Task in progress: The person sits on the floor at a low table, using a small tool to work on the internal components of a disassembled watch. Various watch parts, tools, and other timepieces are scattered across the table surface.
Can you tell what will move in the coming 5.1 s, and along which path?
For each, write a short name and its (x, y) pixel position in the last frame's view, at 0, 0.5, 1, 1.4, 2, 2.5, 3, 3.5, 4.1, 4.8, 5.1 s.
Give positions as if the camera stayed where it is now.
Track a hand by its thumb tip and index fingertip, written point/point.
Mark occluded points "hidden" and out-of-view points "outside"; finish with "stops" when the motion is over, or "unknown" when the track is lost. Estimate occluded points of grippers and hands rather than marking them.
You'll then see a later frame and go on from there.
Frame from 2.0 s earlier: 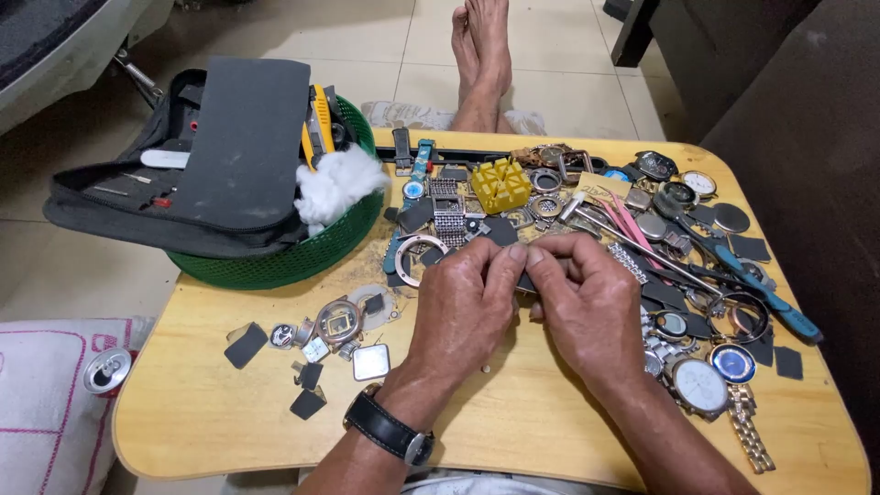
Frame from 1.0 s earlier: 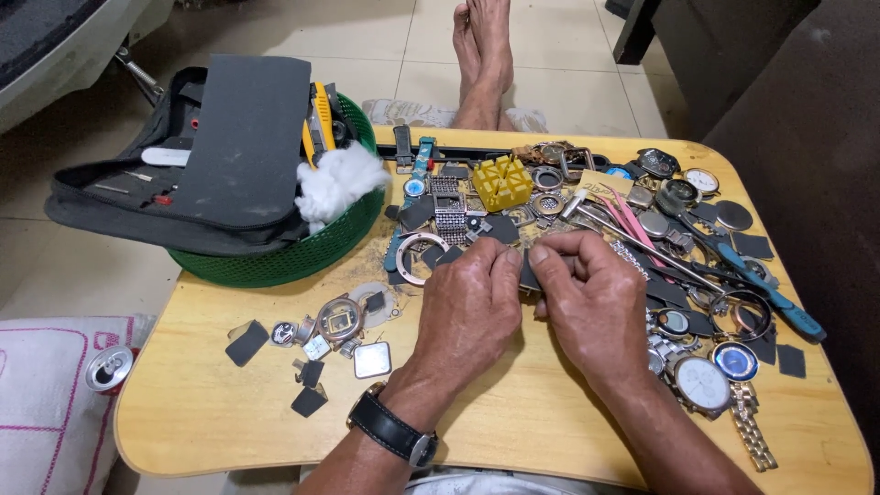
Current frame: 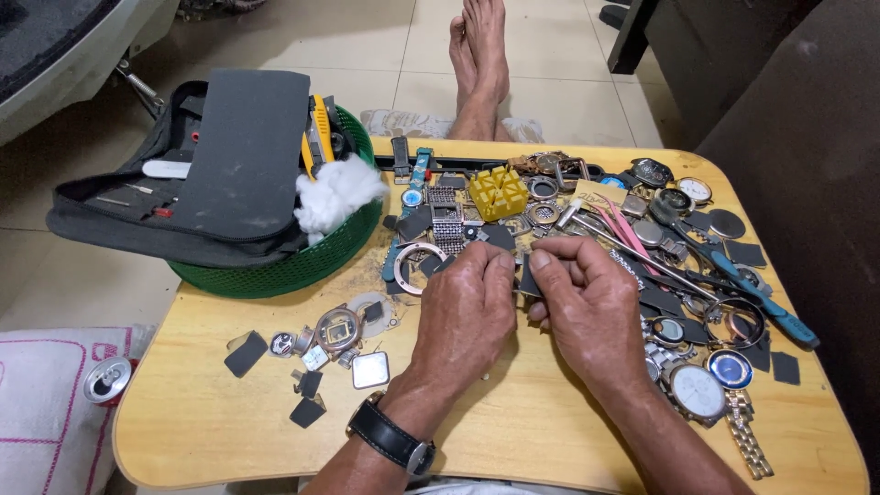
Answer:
small dark sandpaper piece: (529, 278) (530, 278) (531, 281) (532, 278) (533, 279) (532, 278) (532, 280) (547, 269) (533, 280) (553, 263) (526, 283)
right hand: (543, 258)/(541, 248) (544, 259)/(539, 250) (541, 262)/(538, 253) (543, 258)/(538, 251) (542, 260)/(540, 252) (543, 261)/(538, 253) (543, 260)/(539, 248) (558, 255)/(554, 235) (541, 263)/(532, 249) (564, 246)/(558, 230) (534, 265)/(528, 251)

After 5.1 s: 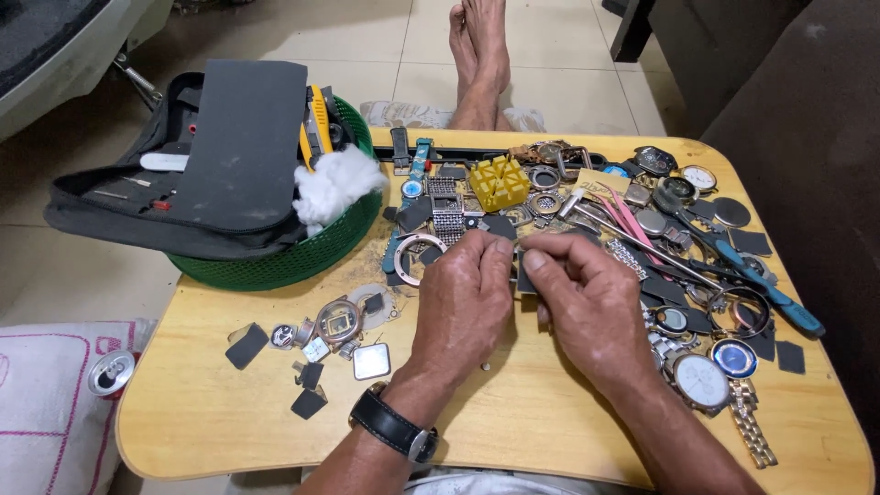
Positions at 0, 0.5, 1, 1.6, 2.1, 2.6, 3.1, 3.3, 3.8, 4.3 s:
right hand: (533, 257)/(527, 243) (529, 260)/(524, 246) (531, 258)/(527, 244) (543, 253)/(540, 242) (542, 250)/(539, 238) (541, 252)/(536, 241) (537, 256)/(527, 244) (536, 261)/(529, 248) (539, 262)/(549, 239) (543, 259)/(552, 237)

